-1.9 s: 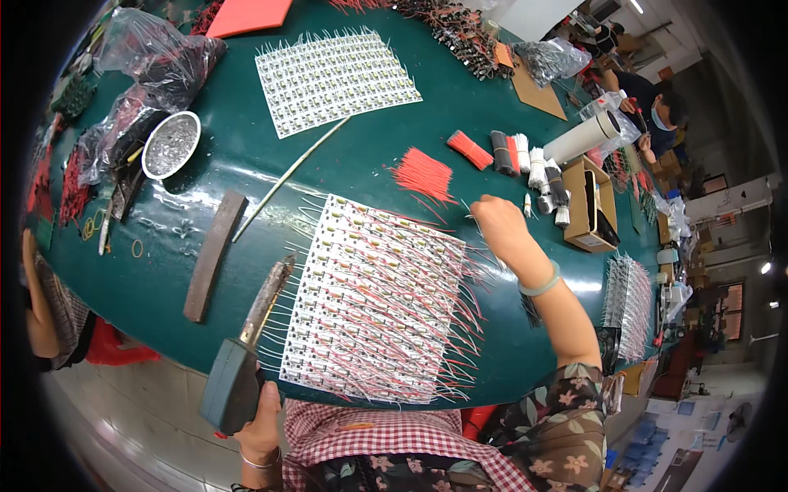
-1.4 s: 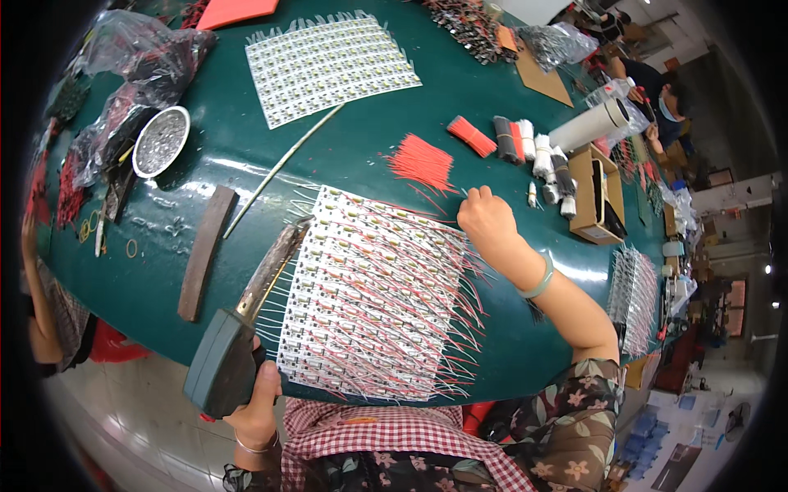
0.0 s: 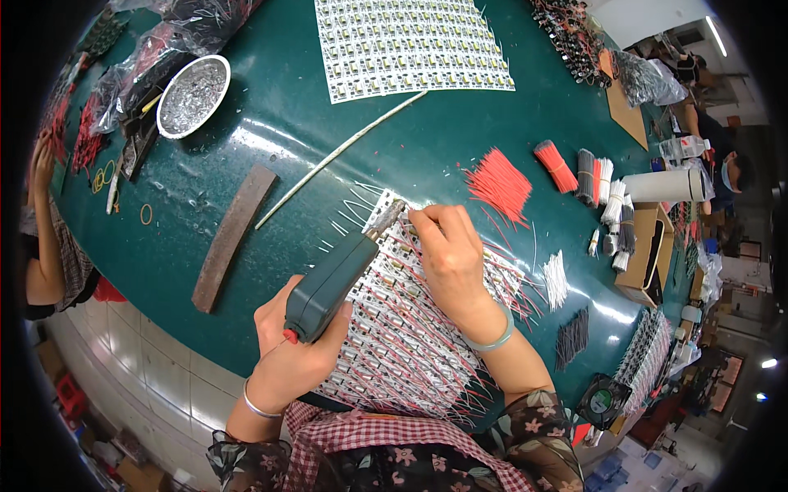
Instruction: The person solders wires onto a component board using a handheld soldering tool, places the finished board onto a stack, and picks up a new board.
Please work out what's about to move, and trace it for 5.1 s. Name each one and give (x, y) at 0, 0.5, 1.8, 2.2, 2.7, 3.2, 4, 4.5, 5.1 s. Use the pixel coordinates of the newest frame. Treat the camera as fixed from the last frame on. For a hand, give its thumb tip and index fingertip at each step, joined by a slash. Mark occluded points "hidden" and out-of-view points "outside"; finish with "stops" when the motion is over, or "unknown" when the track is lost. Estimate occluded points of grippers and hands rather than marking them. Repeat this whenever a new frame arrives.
dark green soldering gun: (335, 278) (339, 277) (327, 298) (330, 297) (323, 301) (328, 297) (310, 311) (319, 316) (317, 318)
left hand: (344, 307)/(335, 297) (346, 305)/(333, 298) (339, 327)/(329, 317) (340, 326)/(326, 321) (336, 328)/(326, 314) (337, 325)/(325, 319) (328, 339)/(317, 316) (331, 342)/(321, 331) (331, 342)/(319, 332)

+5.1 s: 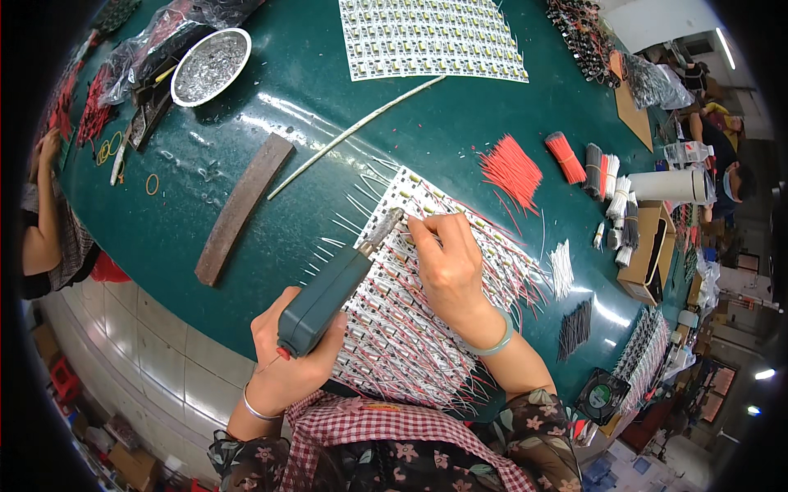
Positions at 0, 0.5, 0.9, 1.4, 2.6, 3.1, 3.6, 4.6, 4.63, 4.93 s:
dark green soldering gun: (327, 293) (319, 297) (318, 308) (321, 310) (310, 327) (313, 327) (300, 336) (302, 346) (299, 346) (292, 348)
left hand: (340, 318)/(329, 308) (335, 325)/(326, 303) (331, 332)/(320, 317) (332, 335)/(320, 326) (323, 351)/(312, 336) (323, 350)/(310, 344) (318, 358)/(305, 336) (315, 365)/(303, 354) (314, 366)/(302, 354) (310, 370)/(300, 352)

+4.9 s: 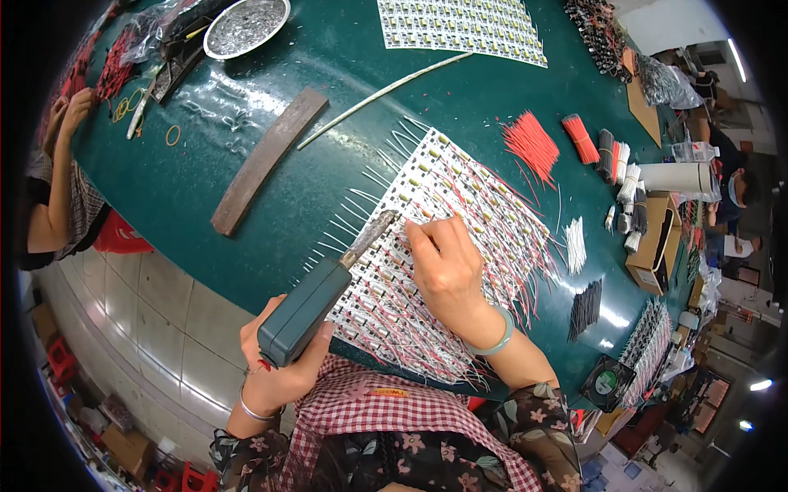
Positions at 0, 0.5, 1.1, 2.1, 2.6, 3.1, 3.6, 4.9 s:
dark green soldering gun: (308, 304) (307, 312) (312, 314) (300, 326) (303, 327) (268, 307) (265, 306) (297, 335)
left hand: (326, 329)/(316, 308) (323, 336)/(313, 316) (324, 336)/(311, 327) (315, 347)/(305, 330) (315, 350)/(304, 338) (278, 328)/(265, 312) (286, 331)/(270, 311) (311, 356)/(302, 343)
right hand: (420, 246)/(413, 224) (417, 264)/(405, 237) (413, 261)/(405, 238) (407, 271)/(398, 251) (403, 272)/(396, 252) (387, 279)/(390, 266) (382, 289)/(374, 264) (391, 272)/(391, 273)

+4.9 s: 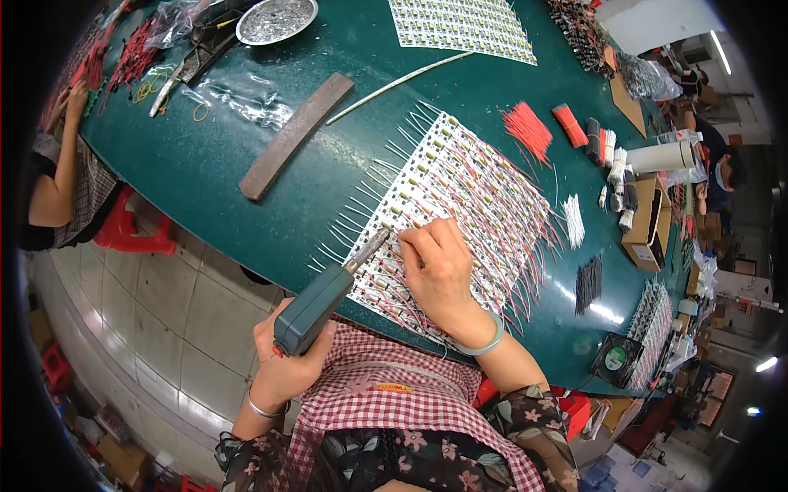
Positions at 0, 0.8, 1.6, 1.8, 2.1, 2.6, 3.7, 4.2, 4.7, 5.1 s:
dark green soldering gun: (316, 303) (298, 299) (289, 276) (286, 275) (289, 272) (288, 276) (275, 288) (275, 299) (300, 317) (311, 316)
thin white wire: (554, 182) (554, 182) (541, 170) (563, 169) hidden hidden hidden hidden hidden hidden
left hand: (331, 324)/(322, 311) (322, 328)/(311, 310) (314, 305)/(298, 286) (312, 308)/(300, 289) (315, 304)/(302, 284) (318, 309)/(299, 288) (305, 321)/(292, 297) (305, 328)/(288, 295) (318, 341)/(307, 327) (324, 337)/(316, 326)
right hand: (408, 241)/(409, 239) (409, 242)/(412, 242) (542, 171)/(549, 171) (564, 177)/(571, 179) (559, 221)/(565, 218) (560, 217)/(565, 218) (562, 197)/(562, 194) (436, 247)/(432, 241) (402, 262)/(398, 252) (403, 262)/(398, 249)

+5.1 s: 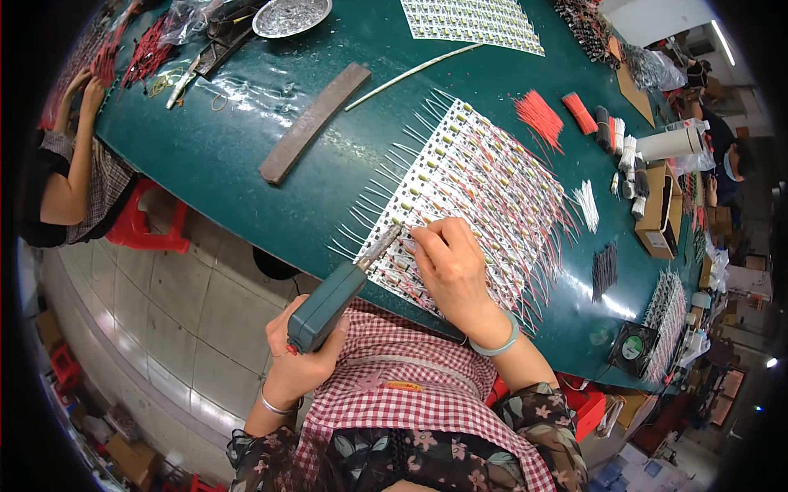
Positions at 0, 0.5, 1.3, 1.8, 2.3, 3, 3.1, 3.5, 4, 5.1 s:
dark green soldering gun: (330, 300) (331, 300) (312, 315) (319, 318) (299, 321) (286, 298) (282, 293) (249, 270) (280, 279) (307, 330)
left hand: (343, 322)/(335, 310) (343, 322)/(333, 312) (332, 335)/(320, 319) (334, 337)/(324, 323) (325, 341)/(316, 328) (308, 322)/(298, 307) (307, 316)/(295, 299) (273, 286)/(264, 280) (291, 300)/(280, 282) (324, 350)/(314, 337)
right hand: (423, 247)/(418, 233) (420, 247)/(418, 233) (415, 256)/(411, 245) (413, 256)/(409, 247) (411, 257)/(411, 253) (583, 206)/(585, 207) (589, 209)/(591, 210) (573, 199)/(576, 197) (585, 207)/(586, 200) (404, 271)/(402, 264)

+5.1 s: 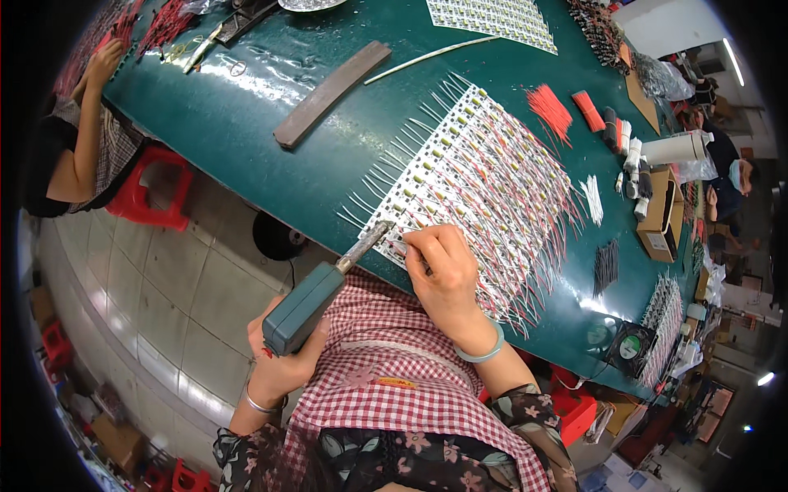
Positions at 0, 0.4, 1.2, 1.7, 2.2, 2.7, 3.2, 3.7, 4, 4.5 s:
dark green soldering gun: (308, 301) (315, 301) (303, 307) (293, 307) (300, 318) (301, 317) (292, 312) (303, 260) (307, 241) (309, 219)
left hand: (324, 323)/(314, 309) (329, 325)/(318, 308) (323, 329)/(313, 311) (314, 330)/(302, 312) (318, 339)/(306, 320) (319, 339)/(309, 323) (316, 336)/(305, 317) (329, 287)/(319, 269) (336, 268)/(318, 250) (334, 241)/(319, 221)
right hand: (412, 247)/(411, 238) (413, 248)/(412, 235) (413, 248)/(412, 237) (445, 276)/(447, 271) (402, 252)/(401, 244) (400, 251)/(399, 245) (404, 252)/(405, 251) (553, 159)/(561, 154) (539, 126)/(543, 119) (606, 204)/(609, 200)

